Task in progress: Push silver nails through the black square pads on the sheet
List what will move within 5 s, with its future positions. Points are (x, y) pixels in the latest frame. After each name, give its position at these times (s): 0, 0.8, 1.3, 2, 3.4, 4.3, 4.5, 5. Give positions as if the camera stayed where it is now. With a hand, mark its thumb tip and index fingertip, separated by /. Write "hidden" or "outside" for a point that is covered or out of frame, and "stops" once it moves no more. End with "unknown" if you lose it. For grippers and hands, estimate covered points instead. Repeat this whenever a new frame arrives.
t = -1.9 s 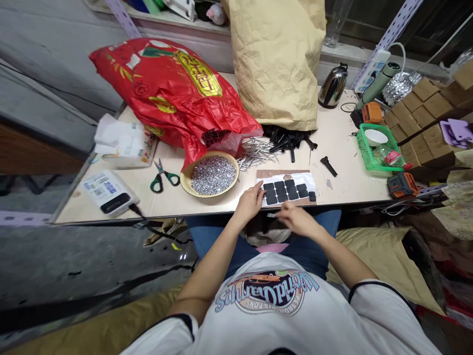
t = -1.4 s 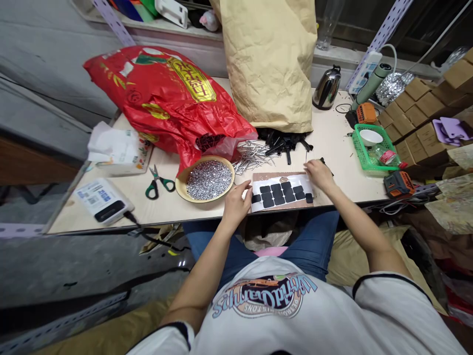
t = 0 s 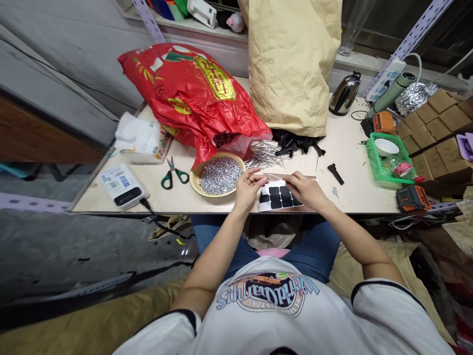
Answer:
silver nail with black stem: (274, 177) (280, 192) (285, 197) (286, 190) (287, 194) (285, 209) hidden hidden
left hand: (265, 178)/(259, 170) (273, 190)/(267, 170) (280, 196)/(277, 181) (275, 182)/(275, 180) (280, 193)/(281, 185) (262, 182)/(263, 183) (263, 183)/(264, 183) (262, 185)/(264, 187)
right hand: (286, 183)/(282, 179) (286, 198)/(283, 197) (288, 200)/(285, 201) (290, 194)/(286, 193) (292, 199)/(289, 199) (299, 205)/(295, 205) (300, 204)/(296, 204) (281, 233)/(277, 233)

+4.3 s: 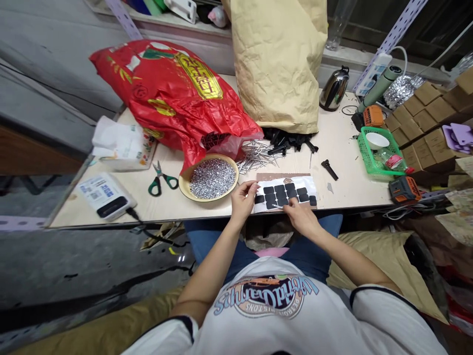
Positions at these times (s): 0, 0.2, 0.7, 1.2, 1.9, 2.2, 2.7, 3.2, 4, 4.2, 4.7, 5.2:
black plastic stem: (330, 170) (330, 170) (330, 170) (328, 168) (321, 165) (309, 155) hidden hidden hidden hidden hidden hidden
bunch of black plastic stems: (283, 140) (283, 140) (283, 140) (283, 140) (283, 140) (283, 140) (273, 140) (283, 148) (268, 158) (269, 159) (263, 160) (263, 162)
left hand: (255, 182)/(256, 182) (256, 183)/(257, 183) (255, 185)/(258, 186) (241, 178)/(243, 178) (251, 170)/(252, 170) (272, 151)/(279, 148) (275, 145)/(273, 147) (284, 162)/(281, 158) (280, 157)/(273, 155) (277, 158)/(274, 157) (272, 160)/(269, 160) (272, 162)/(263, 156)
right hand: (295, 202)/(291, 203) (296, 201)/(292, 202) (278, 231)/(274, 232) (327, 173)/(329, 170) (322, 173)/(322, 172) (308, 164)/(308, 164) (302, 147)/(300, 143) (296, 137)/(295, 142) (282, 172)/(277, 155) (283, 170)/(280, 152) (293, 150)/(295, 146) (287, 165)/(286, 154)

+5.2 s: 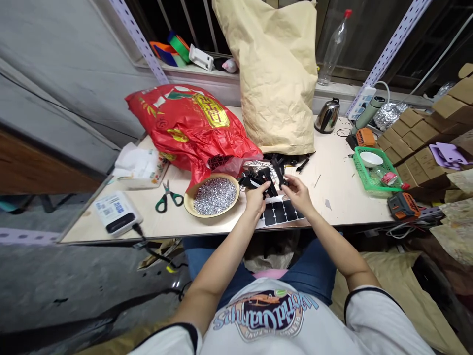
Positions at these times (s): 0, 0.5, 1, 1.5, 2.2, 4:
bunch of black plastic stems: (259, 180) (262, 182) (265, 186) (257, 184) (257, 177) (252, 194)
left hand: (269, 180)/(262, 175) (274, 184)/(267, 177) (276, 186)/(273, 182) (271, 184)/(267, 181) (270, 178)/(266, 174) (265, 190)/(260, 181)
right hand: (283, 183)/(283, 173) (281, 184)/(281, 175) (278, 182)/(282, 171) (283, 167)/(284, 160) (268, 179)/(267, 163) (250, 201)/(247, 179)

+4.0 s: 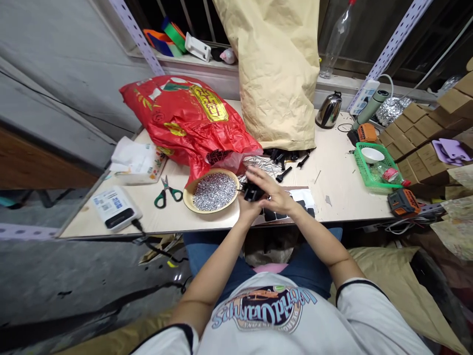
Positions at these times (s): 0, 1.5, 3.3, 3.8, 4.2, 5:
bunch of black plastic stems: (253, 189) (237, 192) (239, 188) (244, 179) (240, 178) (241, 169)
left hand: (266, 186)/(260, 177) (252, 192)/(244, 181) (255, 187)/(247, 179) (257, 183)/(251, 183) (254, 179)/(250, 179) (252, 177)/(247, 177)
right hand: (250, 197)/(247, 174) (271, 172)/(271, 169) (271, 169)/(272, 168) (246, 172)/(254, 173) (241, 174)/(242, 167) (271, 174)/(269, 173)

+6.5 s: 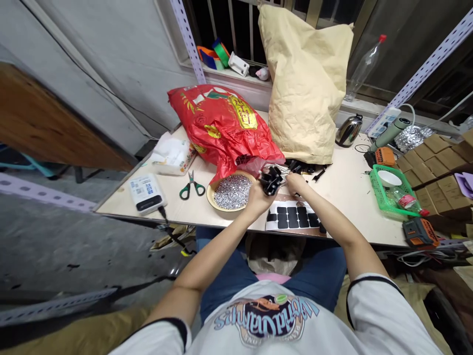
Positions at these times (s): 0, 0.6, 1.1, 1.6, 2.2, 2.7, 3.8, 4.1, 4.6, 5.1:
bunch of black plastic stems: (271, 180) (276, 183) (275, 177) (297, 196) (278, 176) (275, 178) (298, 172) (297, 172) (302, 181) (320, 181)
left hand: (275, 183)/(270, 182) (278, 185)/(275, 173) (278, 187)/(280, 173) (290, 195)/(294, 182) (282, 185)/(280, 181) (284, 186)/(279, 182) (308, 178)/(302, 171) (309, 189)/(303, 178) (311, 173)/(309, 173) (329, 180)/(325, 178)
right hand: (290, 181)/(287, 180) (297, 171)/(293, 172) (315, 187)/(312, 188) (318, 193)/(314, 191) (300, 183)/(307, 171) (285, 184)/(280, 181) (327, 186)/(325, 187) (324, 187)/(321, 188) (323, 189)/(317, 184) (325, 192)/(319, 193)

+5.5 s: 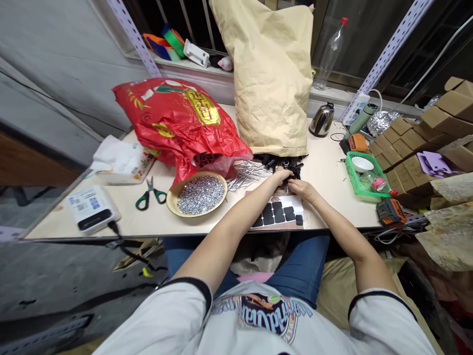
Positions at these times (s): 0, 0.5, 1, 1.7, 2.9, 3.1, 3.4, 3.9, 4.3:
bunch of black plastic stems: (288, 173) (278, 173) stops
silver nail with black stem: hidden hidden hidden (248, 199) (261, 214) stops
left hand: (295, 176)/(290, 171) (277, 165)/(275, 166) (203, 195)/(205, 196) (242, 195)/(234, 194) (252, 211)/(253, 215) (256, 205)/(251, 207) (257, 209)/(250, 202) (257, 208)/(250, 199) (257, 209)/(252, 197)
right hand: (289, 186)/(286, 187) (286, 182)/(281, 182) (281, 191)/(276, 188) (249, 200)/(253, 202) (266, 213)/(266, 216) (262, 213)/(263, 216) stops

